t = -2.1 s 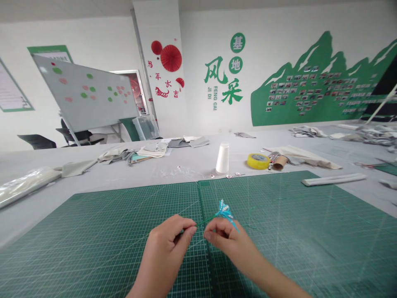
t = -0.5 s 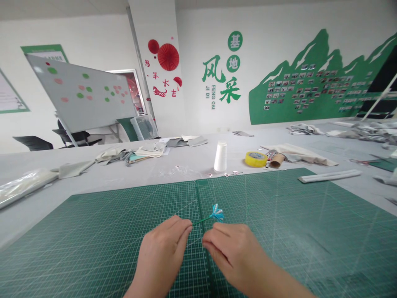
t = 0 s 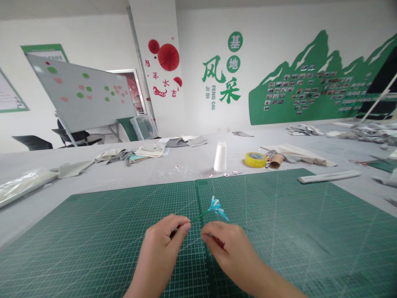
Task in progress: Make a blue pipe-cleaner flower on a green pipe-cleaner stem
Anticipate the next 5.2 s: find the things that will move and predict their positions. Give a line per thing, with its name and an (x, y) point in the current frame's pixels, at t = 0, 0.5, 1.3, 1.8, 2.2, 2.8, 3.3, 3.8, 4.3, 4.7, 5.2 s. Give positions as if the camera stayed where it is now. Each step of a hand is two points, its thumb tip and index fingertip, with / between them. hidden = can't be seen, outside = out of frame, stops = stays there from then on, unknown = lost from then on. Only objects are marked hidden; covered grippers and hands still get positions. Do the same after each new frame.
blue pipe-cleaner flower with green stem: (210, 209) (230, 238) (239, 268) (218, 215) (210, 212) (212, 211) (215, 216) (215, 216) (216, 215) (216, 216) (225, 228)
left hand: (187, 223)/(193, 229) (201, 242)/(204, 256) (197, 250)/(201, 266) (189, 230)/(195, 240) (185, 225)/(191, 230) (189, 225)/(194, 230) (192, 228)/(198, 236) (191, 228)/(196, 236) (191, 227)/(197, 233) (191, 231)/(192, 237) (193, 239)/(198, 246)
right hand: (205, 235)/(202, 246) (203, 232)/(204, 238) (207, 237)/(210, 246) (207, 236)/(209, 247) (209, 239)/(206, 250) (208, 237)/(207, 249) (206, 243)/(207, 255) (206, 242)/(207, 254) (205, 237)/(204, 250) (200, 235)/(197, 242) (201, 238)/(203, 244)

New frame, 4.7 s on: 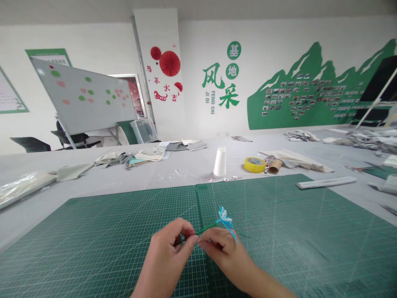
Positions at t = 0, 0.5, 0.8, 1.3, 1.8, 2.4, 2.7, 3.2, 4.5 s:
blue pipe-cleaner flower with green stem: (218, 222) (226, 234) (239, 266) (235, 266) (213, 218) (214, 214) (219, 220) (234, 246) (219, 226)
left hand: (193, 236)/(194, 243) (195, 245)/(200, 252) (200, 262)/(210, 273) (196, 258)/(203, 268) (186, 231)/(190, 237) (186, 229)/(191, 237) (190, 232)/(195, 240) (197, 248)/(204, 258) (187, 238)/(193, 247)
right hand: (201, 241)/(198, 248) (203, 244)/(205, 250) (210, 244)/(211, 248) (210, 240)/(213, 248) (212, 247)/(212, 261) (201, 238)/(202, 252) (202, 236)/(201, 247) (205, 238)/(207, 244) (215, 240)/(213, 254)

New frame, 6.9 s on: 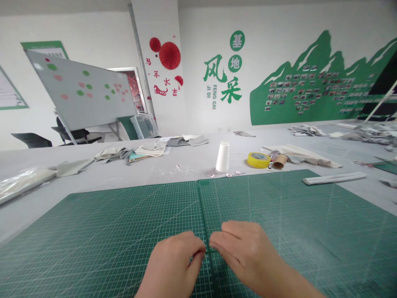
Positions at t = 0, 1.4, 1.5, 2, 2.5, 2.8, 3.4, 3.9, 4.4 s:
blue pipe-cleaner flower with green stem: hidden (230, 231) (240, 247) (250, 293) (232, 241) (225, 221) (215, 210) (218, 214) (246, 266)
left hand: (196, 252)/(205, 265) (201, 240)/(203, 249) (205, 251)/(207, 261) (206, 280)/(217, 293) (197, 258)/(205, 273) (190, 237)/(196, 245) (190, 226)/(193, 231) (193, 228)/(197, 236) (208, 262)/(212, 278)
right hand: (215, 239)/(220, 255) (206, 235)/(208, 242) (208, 240)/(210, 247) (211, 253)/(217, 257) (213, 244)/(215, 253) (213, 244)/(213, 255) (210, 245)/(212, 258) (204, 245)/(210, 255) (214, 246)/(218, 250)

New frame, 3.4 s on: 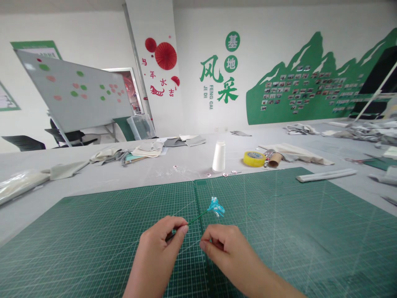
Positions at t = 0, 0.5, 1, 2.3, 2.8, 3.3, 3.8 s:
blue pipe-cleaner flower with green stem: (210, 209) (213, 213) (239, 263) (210, 213) (213, 214) (237, 261) (239, 273)
left hand: (185, 226)/(189, 230) (188, 228)/(192, 235) (202, 261)/(206, 276) (184, 227)/(189, 235) (191, 229)/(192, 239) (202, 261)/(203, 276) (197, 265)/(204, 281)
right hand: (205, 244)/(207, 256) (200, 244)/(205, 254) (208, 244)/(213, 248) (208, 247)/(209, 261) (205, 238)/(202, 251) (203, 242)/(207, 248) (207, 245)/(213, 251)

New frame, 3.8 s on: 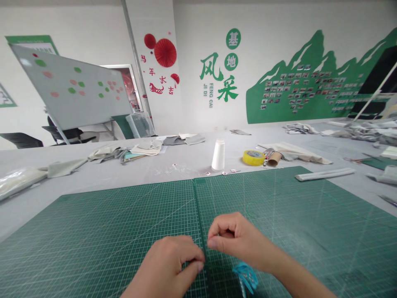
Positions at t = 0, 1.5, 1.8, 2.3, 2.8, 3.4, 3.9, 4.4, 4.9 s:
blue pipe-cleaner flower with green stem: (238, 272) (214, 217) (230, 247) (231, 268) (215, 219) (208, 208) (222, 233) (233, 271) (215, 240)
left hand: (196, 263)/(203, 280) (191, 230)/(192, 242) (199, 252)/(199, 265) (192, 260)/(199, 278) (184, 233)/(190, 242) (183, 225)/(187, 230) (196, 243)/(196, 256) (194, 264)/(201, 282) (188, 243)/(191, 258)
right hand: (206, 243)/(212, 250) (200, 238)/(202, 249) (203, 237)/(205, 245) (206, 234)/(210, 242) (206, 235)/(207, 249) (202, 243)/(201, 258) (202, 237)/(205, 245) (205, 241)/(210, 247) (202, 244)/(204, 254)

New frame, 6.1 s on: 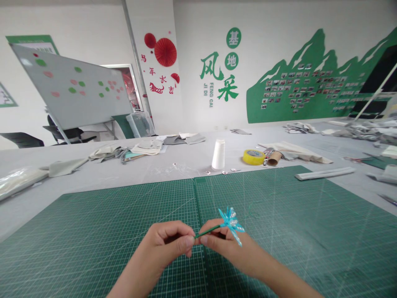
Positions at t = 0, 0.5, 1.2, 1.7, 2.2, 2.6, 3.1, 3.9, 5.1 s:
blue pipe-cleaner flower with green stem: (221, 226) (241, 283) (218, 231) (207, 208) (209, 208) (212, 211) (216, 218) stops
left hand: (197, 237)/(197, 249) (199, 274)/(206, 289) (185, 234)/(189, 246) (181, 223)/(185, 229) (186, 223)/(188, 232) (189, 227)/(194, 228) (195, 230)/(199, 238) (194, 233)/(198, 238) (190, 230)/(197, 236)
right hand: (201, 239)/(199, 247) (206, 240)/(208, 246) (205, 237)/(204, 248) (204, 244)/(205, 260) (205, 238)/(202, 250) (204, 239)/(202, 252) (202, 240)/(198, 251) (199, 240)/(194, 247) (195, 240)/(196, 251)

